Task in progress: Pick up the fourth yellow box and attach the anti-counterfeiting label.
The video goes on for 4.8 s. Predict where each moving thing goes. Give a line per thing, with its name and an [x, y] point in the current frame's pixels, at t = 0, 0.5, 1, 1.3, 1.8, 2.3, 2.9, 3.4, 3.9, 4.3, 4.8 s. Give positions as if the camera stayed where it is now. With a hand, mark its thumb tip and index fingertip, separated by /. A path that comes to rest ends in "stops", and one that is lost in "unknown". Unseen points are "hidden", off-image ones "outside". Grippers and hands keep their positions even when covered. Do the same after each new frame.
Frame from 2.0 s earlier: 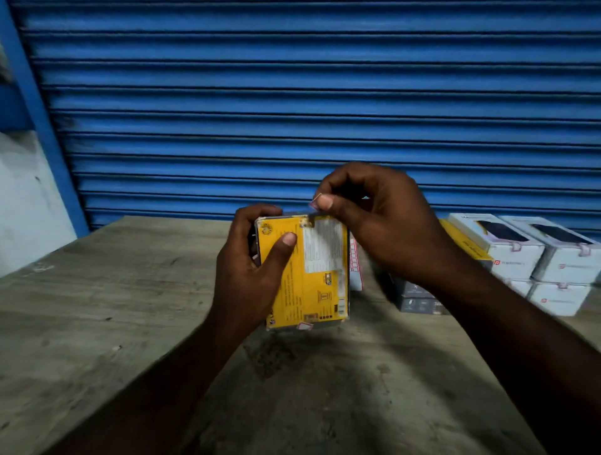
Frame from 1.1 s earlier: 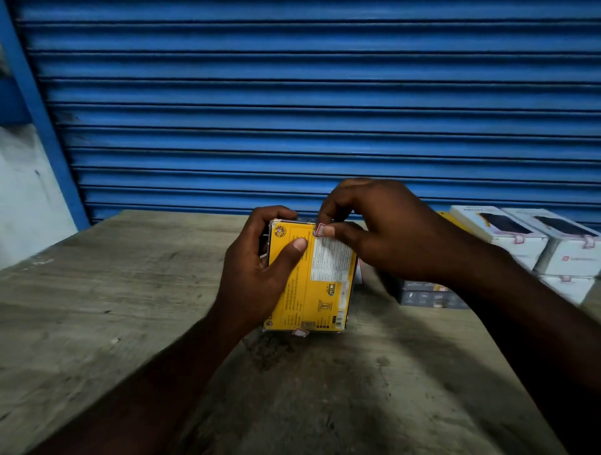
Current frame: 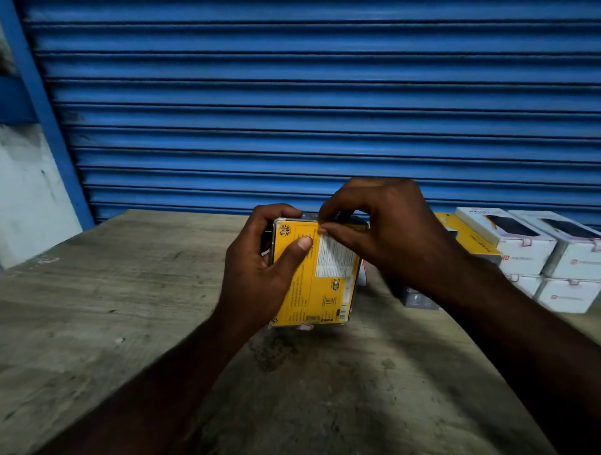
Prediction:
yellow and grey product box: [314, 272] [314, 272] [315, 275] [308, 282] [312, 278] [316, 271] [315, 258] [315, 252] [313, 245] [314, 250] [314, 265]
small red and white label: [321, 226] [323, 223] [322, 223] [310, 233] [316, 229] [323, 223] [321, 237] [327, 235] [320, 240] stops
left hand: [308, 235]/[296, 212] [305, 236]/[296, 212] [301, 238]/[295, 218] [311, 235]/[283, 221] [294, 240]/[291, 222] [301, 233]/[299, 219] [305, 243]/[305, 229] [305, 239]/[294, 228] [310, 235]/[296, 213] [304, 236]/[296, 217] [323, 245]/[290, 203]
right hand: [320, 226]/[319, 218] [317, 232]/[322, 195] [320, 227]/[320, 214] [329, 239]/[310, 219] [313, 234]/[317, 213] [319, 226]/[322, 216] [331, 235]/[334, 218] [339, 219]/[335, 209] [333, 232]/[336, 211] [338, 226]/[337, 216] [324, 226]/[329, 213]

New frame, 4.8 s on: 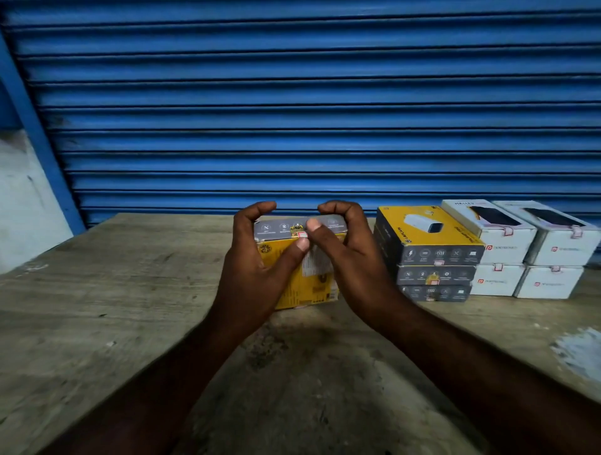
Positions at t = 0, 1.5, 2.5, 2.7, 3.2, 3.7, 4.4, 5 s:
yellow and grey product box: [300, 262] [297, 243] [303, 235] [298, 238] [304, 245] [311, 256] [310, 256] [313, 260]
small red and white label: [302, 235] hidden [320, 282] [305, 287] [293, 289] [307, 302] [307, 302] [309, 307]
small red and white label: hidden [277, 277] [292, 192] [297, 186] [308, 205] [318, 199] [309, 207] [312, 211]
left hand: [308, 242]/[275, 202] [275, 235]/[274, 219] [285, 225]/[258, 192] [280, 221]/[254, 184] [287, 231]/[272, 193] [293, 234]/[275, 197] [294, 233]/[273, 196] [298, 238]/[281, 201]
right hand: [310, 223]/[314, 210] [294, 258]/[304, 210] [317, 216]/[330, 200] [315, 218]/[330, 198] [310, 203]/[311, 201] [317, 194]/[314, 192] [316, 202]/[308, 203] [310, 215]/[306, 205]

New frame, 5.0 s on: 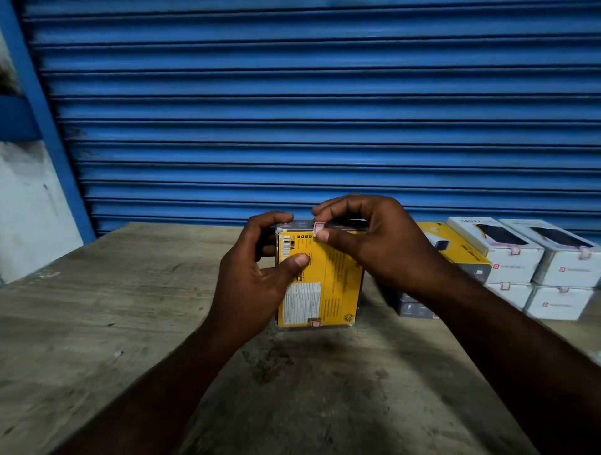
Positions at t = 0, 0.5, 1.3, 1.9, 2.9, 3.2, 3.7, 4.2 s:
yellow and grey product box: [319, 276] [318, 274] [318, 274] [317, 274] [307, 270] [303, 246] [310, 245] [313, 253]
small red and white label: [319, 228] [319, 231] [320, 229] [318, 227] [309, 235] [304, 234] [318, 248] [312, 251]
left hand: [305, 254]/[289, 217] [304, 250]/[284, 216] [301, 254]/[286, 217] [299, 255]/[285, 217] [286, 245]/[265, 197] [279, 238]/[261, 188] [291, 246]/[278, 189] [293, 248]/[287, 205]
right hand: [317, 232]/[313, 222] [317, 239]/[315, 229] [315, 234]/[316, 225] [310, 232]/[315, 211] [298, 241]/[323, 199] [296, 239]/[315, 213] [317, 238]/[328, 224] [313, 232]/[326, 230]

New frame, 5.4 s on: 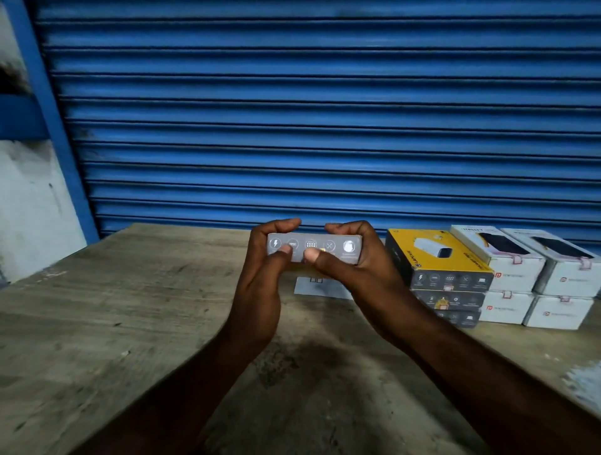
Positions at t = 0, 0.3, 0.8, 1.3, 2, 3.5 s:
yellow and grey product box: [314, 252] [318, 253] [348, 246] [388, 251] [440, 241] [452, 242]
small red and white label: [316, 256] [315, 256] [346, 259] [387, 273] [439, 265] [458, 267]
left hand: [286, 247]/[295, 225] [296, 246]/[295, 215] [328, 250]/[329, 210] [371, 261]/[362, 235] [432, 259]/[413, 223] [428, 266]/[427, 231]
right hand: [304, 254]/[329, 233] [332, 229]/[334, 226] [357, 243]/[355, 240] [394, 264]/[413, 237] [454, 256]/[467, 230] [472, 262]/[484, 219]

